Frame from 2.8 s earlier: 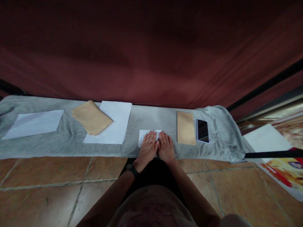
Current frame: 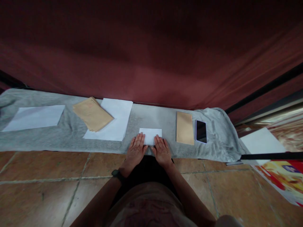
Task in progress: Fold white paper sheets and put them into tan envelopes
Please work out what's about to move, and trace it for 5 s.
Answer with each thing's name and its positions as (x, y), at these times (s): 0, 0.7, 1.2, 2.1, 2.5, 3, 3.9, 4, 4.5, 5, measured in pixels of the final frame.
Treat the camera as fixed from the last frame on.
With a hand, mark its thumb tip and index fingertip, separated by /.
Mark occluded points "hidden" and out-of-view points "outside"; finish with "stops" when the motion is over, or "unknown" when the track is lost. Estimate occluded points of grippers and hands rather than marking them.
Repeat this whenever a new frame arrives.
left hand: (146, 146)/(144, 136) (159, 149)/(159, 139) (162, 141)/(163, 132) (151, 152)/(153, 142) (148, 153)/(150, 142) unknown
right hand: (152, 148)/(154, 138) (160, 149)/(159, 140) (160, 152)/(158, 145) (161, 151)/(159, 144) (153, 152)/(152, 143) (157, 151)/(157, 143) (156, 138)/(153, 139) (155, 141)/(152, 143) (151, 144)/(150, 136) (157, 141)/(157, 133)

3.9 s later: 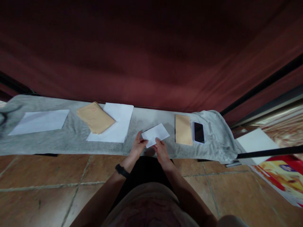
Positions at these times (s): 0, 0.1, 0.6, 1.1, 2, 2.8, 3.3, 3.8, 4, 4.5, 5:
left hand: (148, 140)/(141, 132) (146, 141)/(141, 130) (145, 140)/(147, 133) (150, 142)/(147, 132) (151, 141)/(150, 132) (149, 143)/(145, 133) (143, 143)/(141, 134) (148, 142)/(150, 133) (148, 140)/(149, 132) (146, 139)/(143, 130) (141, 140)/(139, 131)
right hand: (157, 138)/(153, 140) (155, 141)/(153, 144) (152, 145)/(150, 138) (157, 142)/(157, 134) (154, 140)/(154, 132) (156, 141)/(159, 133) (160, 142)/(162, 134) (152, 142)/(151, 135) (151, 140)/(152, 133) (157, 139)/(159, 131) (161, 140)/(163, 132)

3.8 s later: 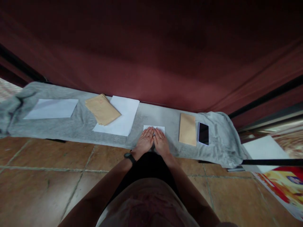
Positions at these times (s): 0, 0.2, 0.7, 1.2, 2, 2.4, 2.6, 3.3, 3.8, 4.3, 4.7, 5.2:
left hand: (151, 138)/(154, 130) (152, 136)/(153, 128) (149, 134)/(147, 126) (144, 135)/(143, 126) (149, 145)/(147, 134) (151, 141)/(153, 132) (152, 139)/(154, 131) (148, 134)/(146, 126) (145, 131)/(143, 125) (150, 129)/(149, 130) (151, 130)/(147, 125) (145, 131)/(150, 121)
right hand: (155, 138)/(155, 131) (155, 136)/(156, 129) (160, 135)/(163, 128) (165, 137)/(167, 129) (159, 144)/(161, 135) (155, 139)/(155, 132) (154, 138)/(155, 130) (159, 136)/(161, 128) (159, 135)/(162, 128) (154, 144)/(156, 134) (162, 132)/(158, 132) (160, 138)/(160, 132)

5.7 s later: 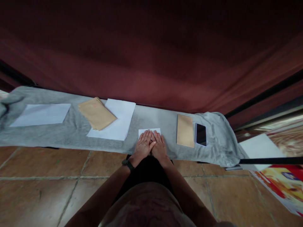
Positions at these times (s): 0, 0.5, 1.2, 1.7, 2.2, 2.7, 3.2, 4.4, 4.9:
left hand: (154, 143)/(152, 133) (148, 143)/(146, 133) (156, 149)/(157, 140) (146, 141)/(145, 131) (145, 140)/(144, 132) (142, 140)/(141, 131) (159, 142)/(160, 134) (144, 134)/(144, 129) (145, 133)/(144, 134)
right hand: (152, 143)/(151, 134) (157, 142)/(160, 133) (158, 143)/(160, 134) (158, 141)/(160, 133) (152, 137)/(153, 130) (157, 139)/(159, 131) (157, 150)/(157, 142) (158, 151)/(157, 143) (156, 151)/(157, 141)

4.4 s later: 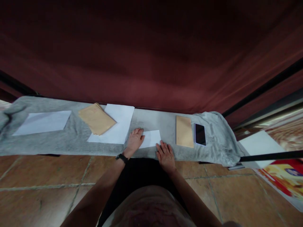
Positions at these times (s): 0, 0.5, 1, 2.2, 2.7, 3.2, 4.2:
left hand: (143, 136)/(144, 131) (144, 135)/(143, 136) (146, 136)/(145, 134) (150, 144)/(152, 138) (150, 148)/(154, 139) (145, 150)/(144, 140) (97, 129)/(90, 130)
right hand: (158, 153)/(157, 145) (156, 153)/(156, 143) (158, 140)/(154, 137) (161, 146)/(160, 142) (150, 144)/(149, 137) (149, 146)/(148, 139) (146, 146)/(150, 137)

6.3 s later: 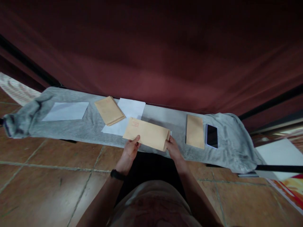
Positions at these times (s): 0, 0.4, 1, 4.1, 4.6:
tan envelope: (147, 134) (153, 139) (154, 146) (160, 163) (154, 156)
left hand: (141, 136)/(138, 135) (152, 150)/(150, 139) (155, 153)/(163, 139) (150, 169)/(161, 157) (150, 162)/(162, 152)
right hand: (162, 139)/(159, 137) (163, 144)/(160, 142) (167, 145)/(164, 144) unknown

